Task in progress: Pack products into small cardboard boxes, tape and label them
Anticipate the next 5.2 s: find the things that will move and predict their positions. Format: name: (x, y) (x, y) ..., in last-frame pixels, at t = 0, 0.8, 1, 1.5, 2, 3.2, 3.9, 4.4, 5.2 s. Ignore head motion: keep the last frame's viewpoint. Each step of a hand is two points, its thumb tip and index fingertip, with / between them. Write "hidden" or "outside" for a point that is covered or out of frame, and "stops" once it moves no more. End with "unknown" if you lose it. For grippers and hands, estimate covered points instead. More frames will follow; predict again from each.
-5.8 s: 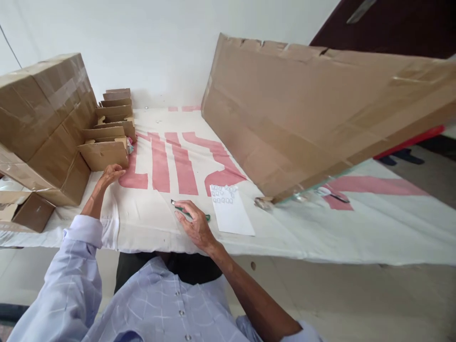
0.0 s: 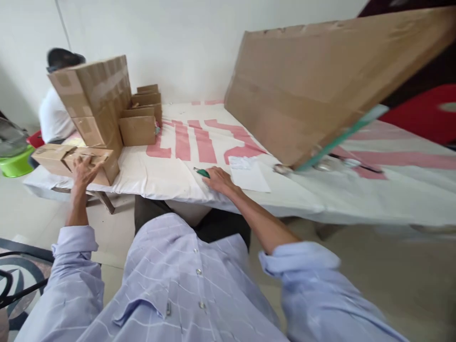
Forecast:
taped small cardboard box with torn seam: (94, 165) (124, 160) (142, 167) (160, 168) (167, 170) (164, 174) (166, 172) (164, 170) (172, 148)
left hand: (102, 163)/(93, 158) (111, 156)/(103, 153) (124, 161)/(116, 155) (142, 173)/(132, 159) (150, 181)/(138, 164) (146, 182)/(140, 179) (145, 176)/(141, 175) (144, 168)/(139, 165) (154, 168)/(146, 167)
right hand: (204, 178)/(204, 177) (209, 175)/(205, 172) (208, 176)/(203, 173) (184, 170)/(179, 160) (194, 173)/(189, 163) (179, 181)/(177, 171) (171, 171)/(166, 164) (171, 165)/(165, 166) (185, 158)/(183, 151)

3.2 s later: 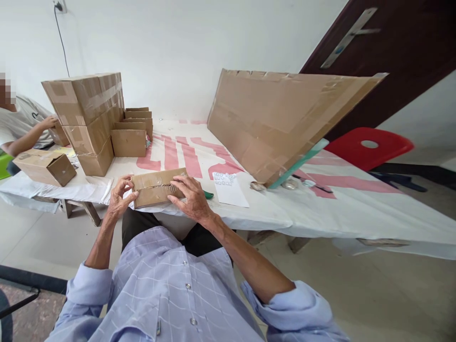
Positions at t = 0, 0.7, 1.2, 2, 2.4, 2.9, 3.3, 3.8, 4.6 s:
taped small cardboard box with torn seam: (158, 188) (158, 185) (156, 184) (163, 172) (164, 166) (167, 162) stops
green utility knife: (207, 195) (207, 195) (207, 195) (207, 195) (207, 195) (207, 195) (207, 195) (207, 195) (203, 173)
left hand: (138, 193)/(132, 190) (136, 187)/(132, 187) (136, 180)/(131, 176) (146, 180)/(138, 178) (146, 179)/(139, 180) (146, 180)/(143, 186) (150, 178)/(147, 181) (149, 182)/(150, 177) (150, 181)/(147, 166)
right hand: (170, 194)/(167, 185) (162, 184)/(158, 177) (162, 178)/(156, 178) (176, 172)/(174, 165) (178, 173)/(175, 165) (180, 173)/(178, 160) (179, 175)/(178, 160) (183, 174)/(181, 161) (195, 162)/(196, 170)

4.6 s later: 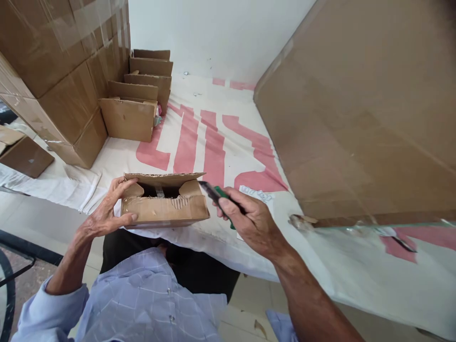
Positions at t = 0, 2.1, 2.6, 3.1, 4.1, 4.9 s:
taped small cardboard box with torn seam: (164, 200) hidden (136, 160) stops
green utility knife: (224, 200) outside stops
crumpled wad of tape: (302, 222) (302, 222) (302, 222) (365, 218) outside outside
right hand: (219, 198)/(215, 207) (274, 213)/(250, 218) (379, 289)/(331, 283) (416, 317)/(360, 306) outside outside

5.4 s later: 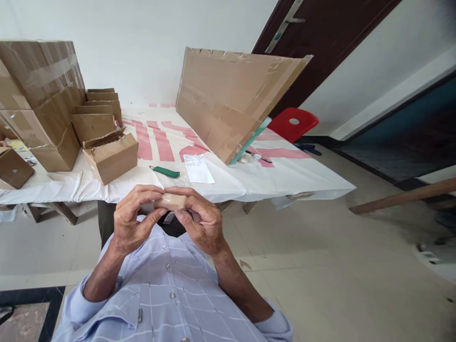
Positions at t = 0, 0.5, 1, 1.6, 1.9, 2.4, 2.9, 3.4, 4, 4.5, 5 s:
crumpled wad of tape: (171, 200) (152, 198) (173, 205) (171, 201) (171, 200) (166, 200) (158, 197) (161, 201) (160, 199) (154, 199) (149, 193)
left hand: (167, 210)/(166, 198) (155, 209)/(151, 195) (167, 215)/(165, 211) (167, 207)/(166, 191) (173, 215)/(176, 192) (166, 208)/(166, 189) (160, 206)/(165, 205) (167, 215)/(168, 201) (158, 212)/(166, 190) (162, 204)/(157, 195) (149, 198)/(140, 191)
right hand: (175, 209)/(167, 210) (187, 206)/(182, 215) (191, 216)/(189, 225) (198, 213)/(196, 224) (195, 213)/(192, 224) (188, 218)/(189, 228) (170, 224)/(174, 234) (170, 217)/(183, 227) (168, 210)/(178, 223) (165, 212)/(173, 222) (163, 210)/(165, 219)

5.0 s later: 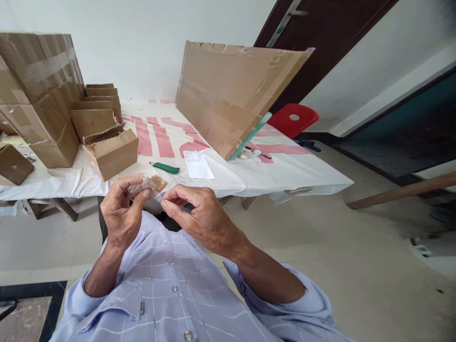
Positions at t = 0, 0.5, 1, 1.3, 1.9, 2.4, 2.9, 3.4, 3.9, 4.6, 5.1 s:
crumpled wad of tape: (150, 186) (158, 195) (168, 197) (170, 194) (169, 192) (170, 193) (168, 192) (171, 195) (167, 195) (170, 200) (177, 193)
left hand: (150, 190)/(141, 184) (152, 199)/(144, 188) (166, 201)/(165, 189) (165, 196)/(165, 184) (166, 195)/(165, 189) (173, 202)/(168, 192) (175, 198)/(167, 191) (175, 196)/(174, 201) (177, 207)/(174, 208) (176, 210)/(174, 198) (185, 218)/(175, 181)
right hand: (164, 202)/(166, 211) (165, 204)/(173, 212) (167, 201)/(174, 209) (172, 194)/(178, 201) (172, 197)/(173, 206) (175, 196)/(179, 207) (171, 193)/(176, 203) (173, 203)/(184, 197) (173, 211)/(182, 208) (180, 197)/(176, 205) (186, 192)/(186, 198)

